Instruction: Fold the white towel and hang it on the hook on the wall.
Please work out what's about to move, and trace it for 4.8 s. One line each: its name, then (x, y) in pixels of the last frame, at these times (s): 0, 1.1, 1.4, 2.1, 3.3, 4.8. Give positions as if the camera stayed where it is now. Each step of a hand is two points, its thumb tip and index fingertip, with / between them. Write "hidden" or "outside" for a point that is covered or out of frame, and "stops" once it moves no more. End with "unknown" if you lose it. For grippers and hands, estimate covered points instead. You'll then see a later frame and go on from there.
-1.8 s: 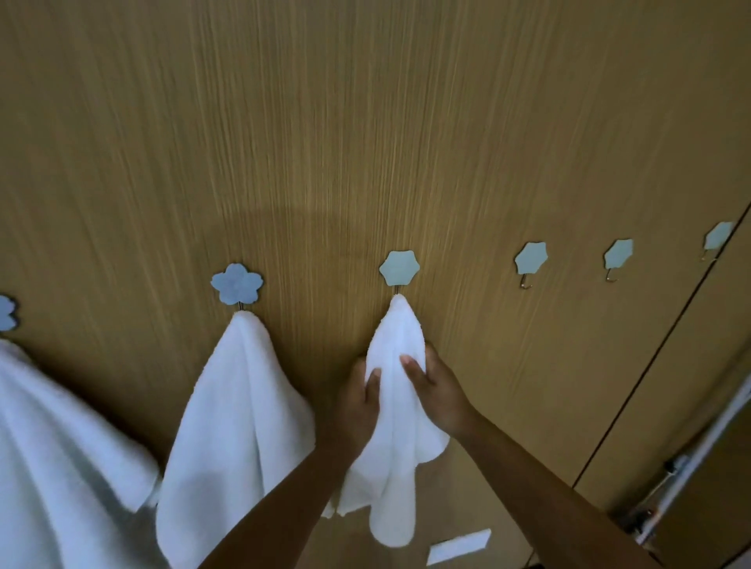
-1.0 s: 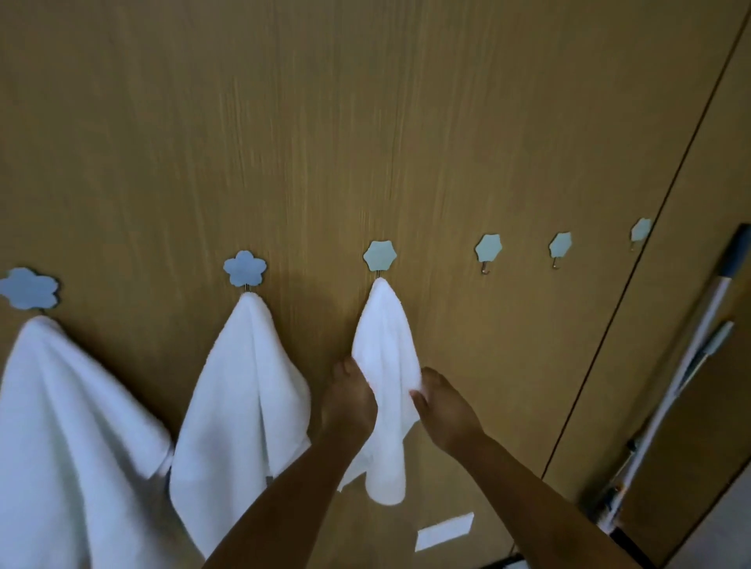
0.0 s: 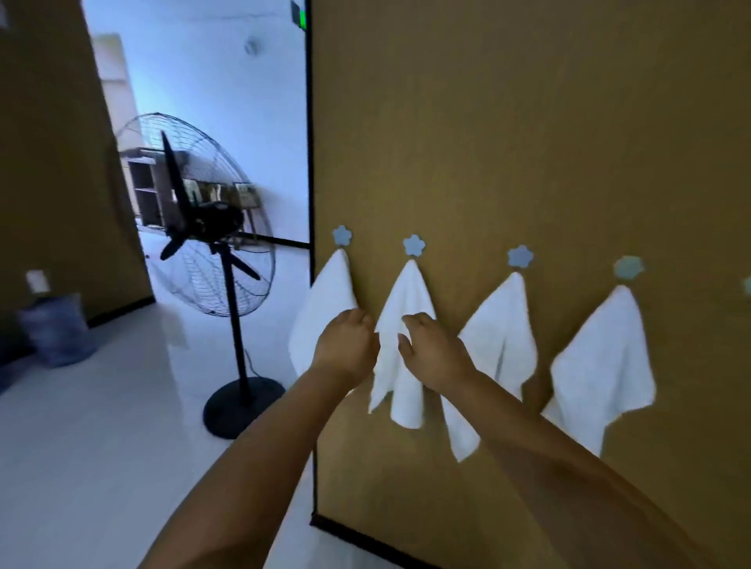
left hand: (375, 326)/(367, 321) outside outside outside outside outside
right hand: (400, 329)/(403, 321) outside outside outside outside outside

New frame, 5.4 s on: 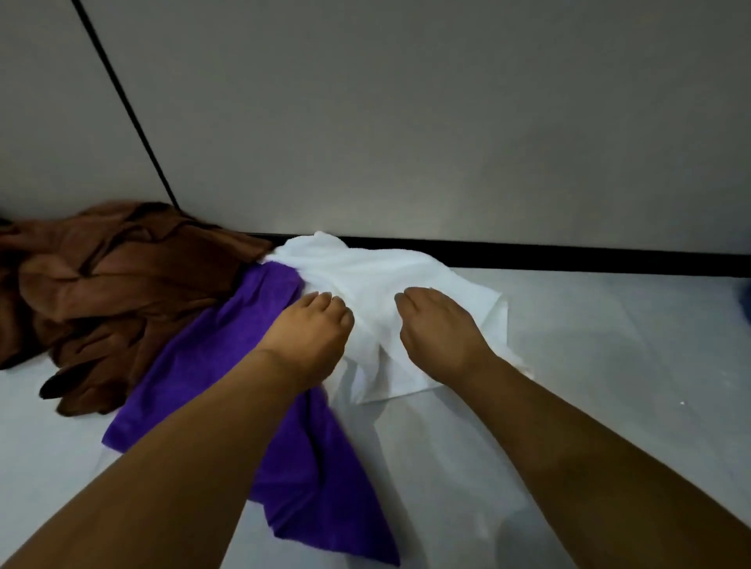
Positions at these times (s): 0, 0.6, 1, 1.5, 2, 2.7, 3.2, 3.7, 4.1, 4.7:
white towel: (387, 311) (387, 311) (387, 311) (394, 307) (386, 317) (430, 325) (427, 351) (429, 342) (454, 319) (479, 268)
left hand: (307, 360)/(318, 338) (344, 346)/(342, 335) (317, 349)/(305, 354) (323, 353)/(314, 356) (304, 376)/(310, 370) (415, 186)/(378, 170) (363, 120)/(350, 167) (369, 180)/(314, 234) (367, 170)/(307, 216) (236, 83)/(224, 108)
right hand: (420, 338)/(410, 321) (401, 320)/(403, 314) (363, 309)/(370, 303) (381, 364)/(379, 345) (399, 301)/(407, 306) (433, 174)/(450, 169) (404, 139)/(451, 169) (432, 128)/(465, 171) (515, 107)/(519, 145) outside/(684, 42)

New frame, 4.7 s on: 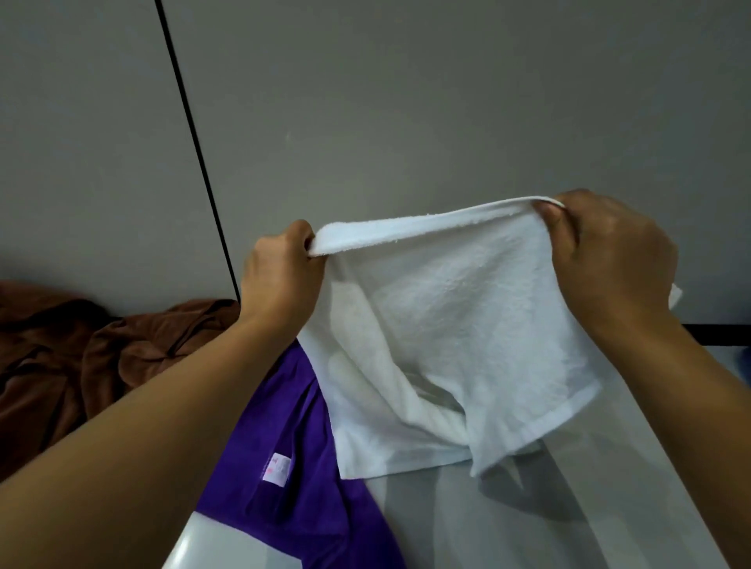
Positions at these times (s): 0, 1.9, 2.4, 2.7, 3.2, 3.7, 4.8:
white towel: (446, 334) hidden hidden (380, 407) (376, 371) (388, 387) (316, 364)

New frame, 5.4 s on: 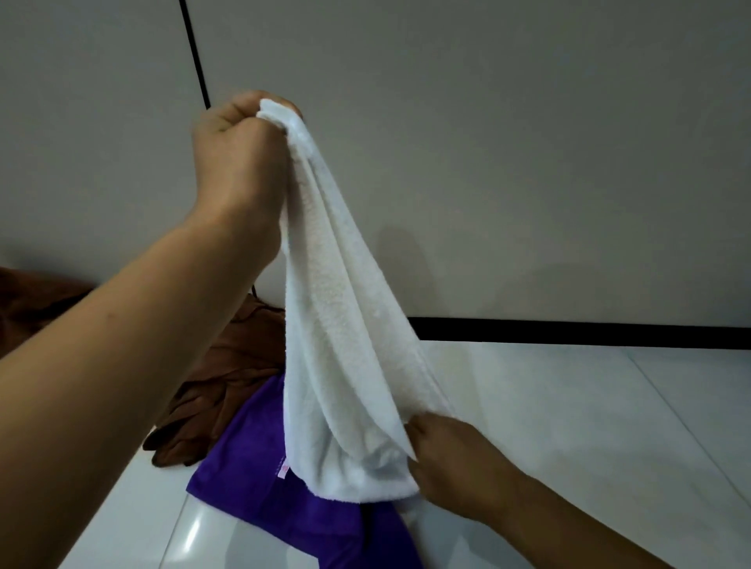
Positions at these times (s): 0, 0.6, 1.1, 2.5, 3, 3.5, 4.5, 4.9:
white towel: (346, 352) (361, 354) (396, 351) (411, 368) (434, 388) (434, 398) (373, 346) (351, 324)
left hand: (281, 143)/(297, 139) (201, 248)/(219, 223) (229, 241)/(257, 219) (239, 305)/(240, 300) (452, 278)/(457, 272) (497, 277)/(472, 294) (303, 142)/(305, 174) (218, 153)/(227, 181)
right hand: (412, 473)/(412, 468) (511, 309)/(538, 328) (554, 275)/(572, 270) (570, 208)/(570, 235) (485, 236)/(478, 237) (479, 246)/(471, 236) (471, 355)/(474, 362) (534, 313)/(531, 328)

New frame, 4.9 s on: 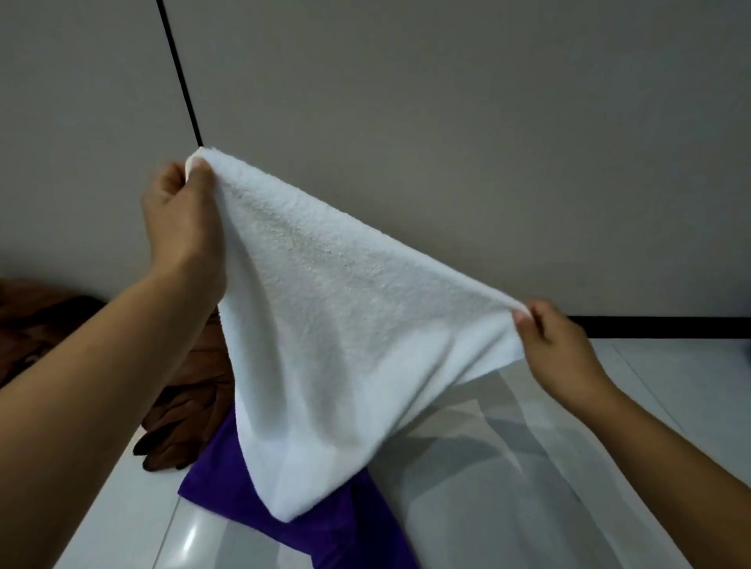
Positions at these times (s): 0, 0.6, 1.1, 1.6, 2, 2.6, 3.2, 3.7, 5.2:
white towel: (334, 323) (405, 337) (457, 366) (467, 374) (460, 353) (407, 359) (364, 361) (377, 368) hidden
left hand: (198, 157)/(207, 184) (201, 225)/(215, 254) (303, 336)/(301, 350) (440, 278)/(426, 328) (371, 315)/(376, 343) (350, 252)/(315, 281) (393, 239)/(357, 257) (386, 260)/(342, 275) unknown
right hand: (515, 307)/(512, 321) (590, 218)/(578, 227) (512, 190)/(514, 199) (512, 186)/(514, 195) (527, 183)/(525, 197) (505, 283)/(514, 294) (387, 265)/(397, 292) (416, 274)/(452, 294) unknown

